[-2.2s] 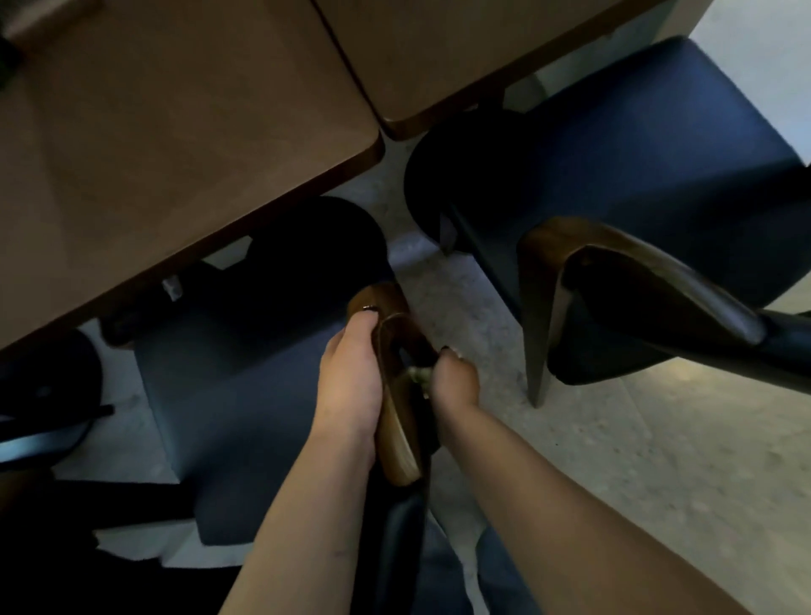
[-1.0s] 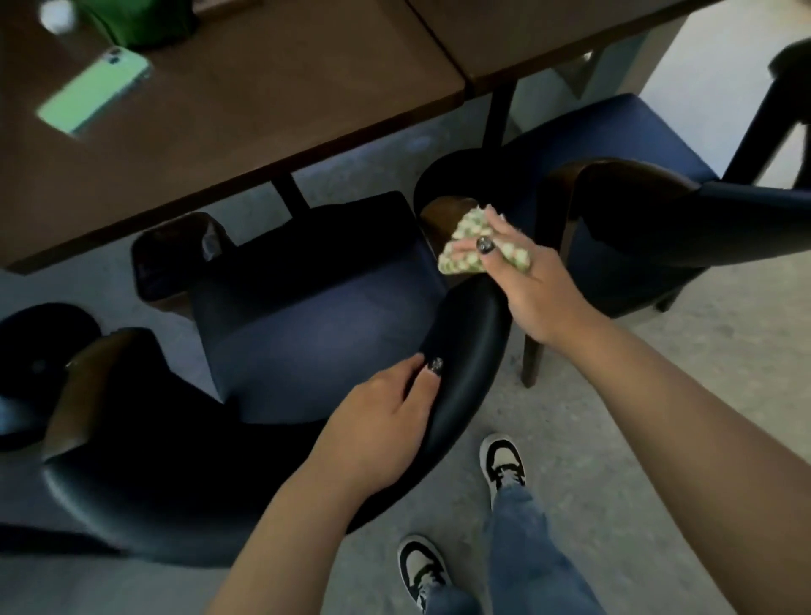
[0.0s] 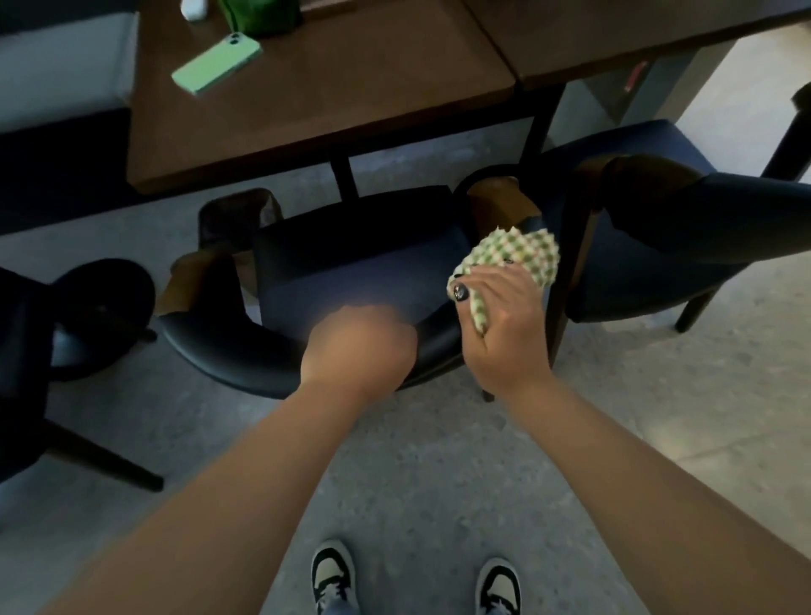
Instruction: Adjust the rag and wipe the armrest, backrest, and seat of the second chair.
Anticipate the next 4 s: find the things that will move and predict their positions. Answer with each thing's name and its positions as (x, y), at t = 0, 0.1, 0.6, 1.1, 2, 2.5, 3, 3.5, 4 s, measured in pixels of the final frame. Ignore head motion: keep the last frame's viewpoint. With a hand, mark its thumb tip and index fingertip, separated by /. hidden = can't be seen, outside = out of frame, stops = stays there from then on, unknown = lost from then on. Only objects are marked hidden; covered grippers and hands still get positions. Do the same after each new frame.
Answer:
green checkered rag: (507, 262) (503, 266) (485, 268) (365, 350) (204, 317) (203, 245) (186, 274) (183, 261) (194, 284)
left hand: (395, 320)/(387, 346) (394, 318)/(384, 344) (201, 303)/(217, 327) (187, 304)/(221, 317) (209, 351)/(220, 345) (213, 350)/(203, 307) (223, 355)/(204, 310) (208, 367)/(196, 346) (186, 371)/(191, 353)
right hand: (465, 292)/(463, 284) (459, 292)/(455, 287) (455, 292)/(456, 285) (310, 365)/(332, 345) (128, 296)/(165, 277) (179, 252)/(207, 237) (162, 281)/(176, 243) (182, 322)/(197, 318) (203, 336)/(221, 333)

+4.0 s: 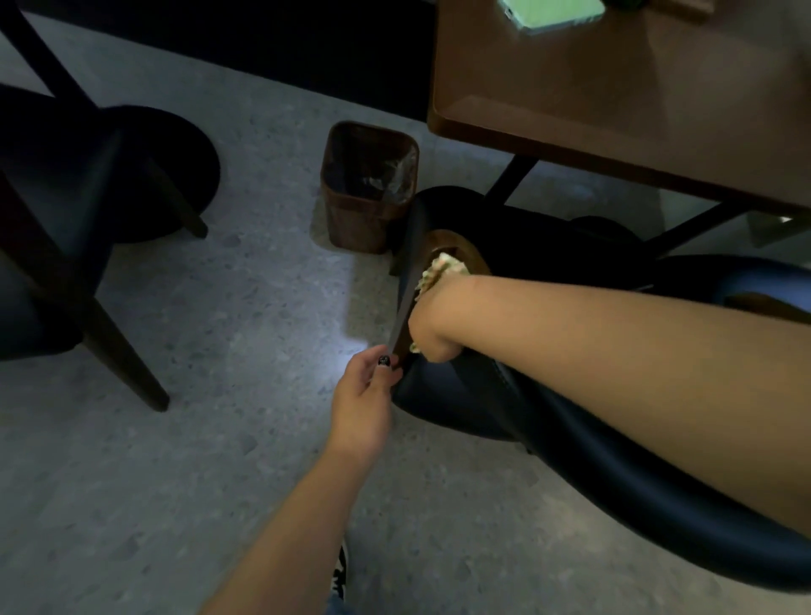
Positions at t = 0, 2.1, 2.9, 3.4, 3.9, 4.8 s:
green checkered rag: (438, 270) outside outside outside outside outside
left hand: (382, 368)/(390, 346) outside unknown
right hand: (435, 344)/(438, 340) outside outside outside outside (809, 441)/outside

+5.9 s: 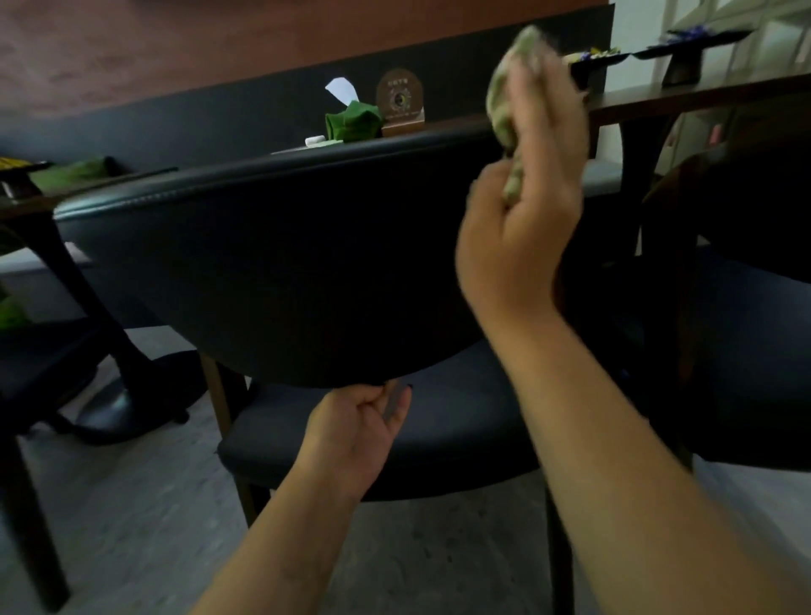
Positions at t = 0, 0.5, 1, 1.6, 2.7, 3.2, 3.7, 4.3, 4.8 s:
green checkered rag: (507, 112) (508, 306) (492, 174) (483, 169) (446, 357) (368, 180) (378, 322) (386, 382) (333, 356)
left hand: (384, 393)/(383, 355) (387, 394)/(387, 359) (388, 396)/(389, 357) (388, 396)/(388, 357) (382, 408)/(391, 363) (331, 395)/(323, 351) (330, 402)/(332, 357) (295, 396)/(308, 363) (284, 389)/(294, 358)
right hand: (510, 169)/(530, 93) (488, 331)/(524, 284) (469, 239)/(493, 170) (491, 205)/(504, 128) (429, 382)/(411, 375) (318, 246)/(270, 217) (343, 367)/(322, 357) (365, 416)/(361, 407) (306, 384)/(281, 364)

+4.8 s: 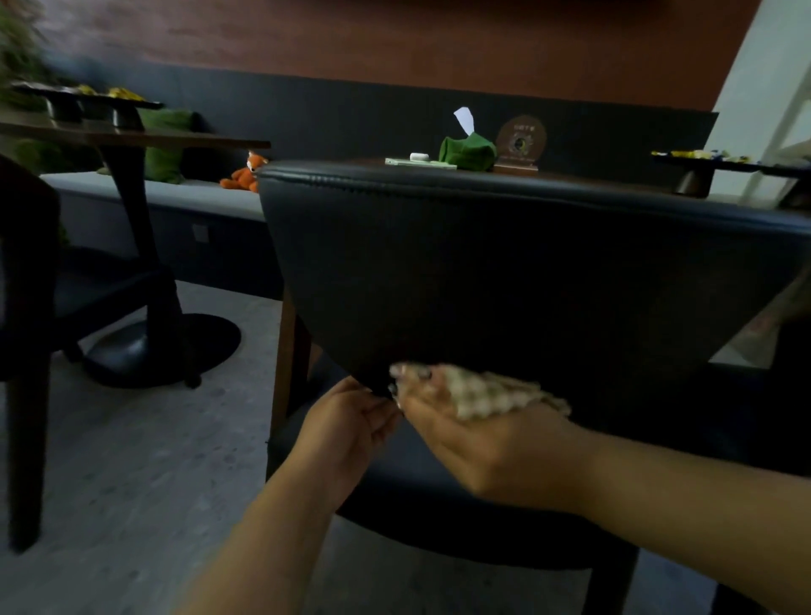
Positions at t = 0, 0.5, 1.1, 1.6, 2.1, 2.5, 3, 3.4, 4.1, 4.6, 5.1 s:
green checkered rag: (482, 393) (508, 187) (426, 150) (440, 392) (380, 311) (343, 312) (348, 334) (277, 133) (286, 160) (294, 258) (323, 414)
left hand: (384, 404)/(397, 373) (381, 404)/(391, 380) (362, 397)/(368, 355) (362, 397)/(377, 352) (353, 359)/(363, 342) (336, 370)/(348, 343) (329, 368)/(343, 343) (349, 373)/(355, 338) (346, 374)/(349, 342) (327, 385)/(339, 354) (195, 456)/(204, 439)
right hand: (444, 415)/(419, 384) (407, 254)/(381, 226) (351, 205)/(332, 191) (394, 428)/(378, 398) (330, 337)/(314, 288) (294, 343)/(285, 296) (314, 368)/(299, 326) (228, 179)/(232, 164) (224, 205)/(247, 196) (266, 302)/(280, 300) (282, 434)/(277, 423)

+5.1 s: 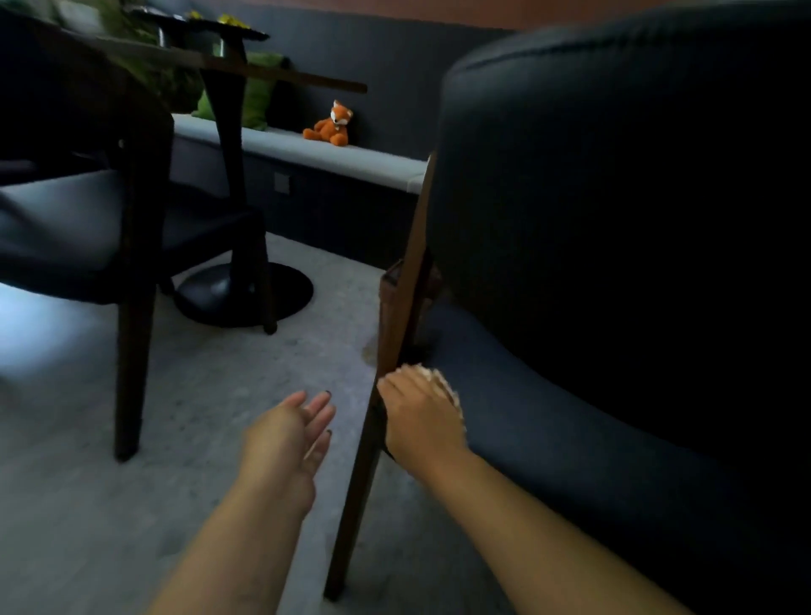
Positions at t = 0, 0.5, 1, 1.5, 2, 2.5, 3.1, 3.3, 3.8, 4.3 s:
green checkered rag: (437, 387) (508, 441) (731, 533) outside outside (421, 371) (380, 410) (382, 426) (525, 492) outside
left hand: (305, 412)/(309, 394) (435, 444)/(398, 423) (484, 464)/(422, 476) (483, 462)/(437, 475) (482, 466)/(440, 477) (342, 487)/(356, 497) (322, 466)/(332, 461) (335, 457)/(352, 453) (425, 469)/(398, 462) (478, 472)/(443, 464)
right hand: (391, 402)/(384, 389) (465, 471)/(449, 423) (701, 551)/(652, 509) outside outside/(635, 592) (438, 402)/(428, 363) (361, 464)/(359, 442) (378, 477)/(370, 458) (518, 555)/(498, 544) outside

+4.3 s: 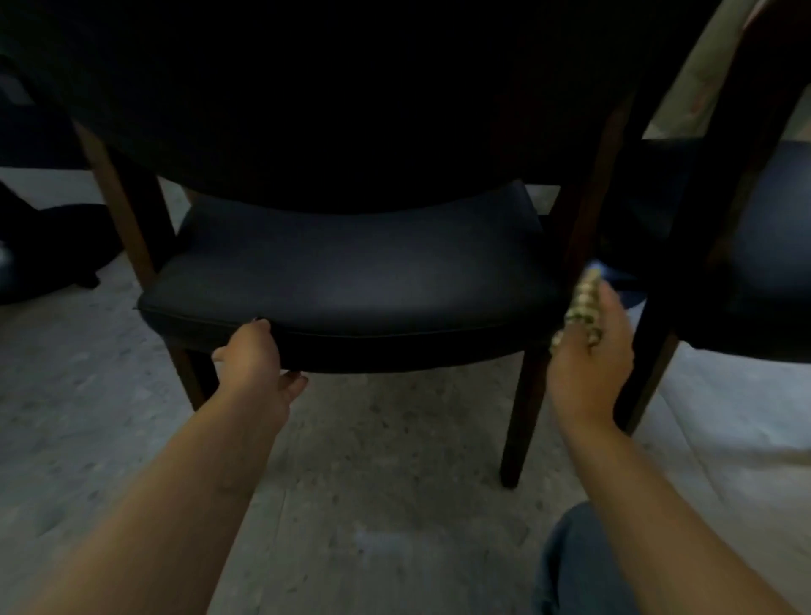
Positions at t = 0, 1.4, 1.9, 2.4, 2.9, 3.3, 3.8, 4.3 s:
green checkered rag: (583, 308) (585, 264) (440, 258) (507, 264) (264, 277) (236, 268) (254, 255) (448, 269)
left hand: (264, 326)/(244, 334) (261, 351)/(250, 348) (262, 357)/(264, 349) (224, 353)/(222, 342) (175, 353)/(176, 341) (178, 354)/(178, 344) (186, 335)/(185, 331) (292, 306)/(219, 291)
right hand: (578, 315)/(590, 283) (573, 288)/(595, 254) (441, 278)/(433, 235) (484, 274)/(482, 251) (211, 288)/(215, 259) (207, 297)/(174, 272) (222, 275)/(201, 250) (448, 298)/(417, 262)

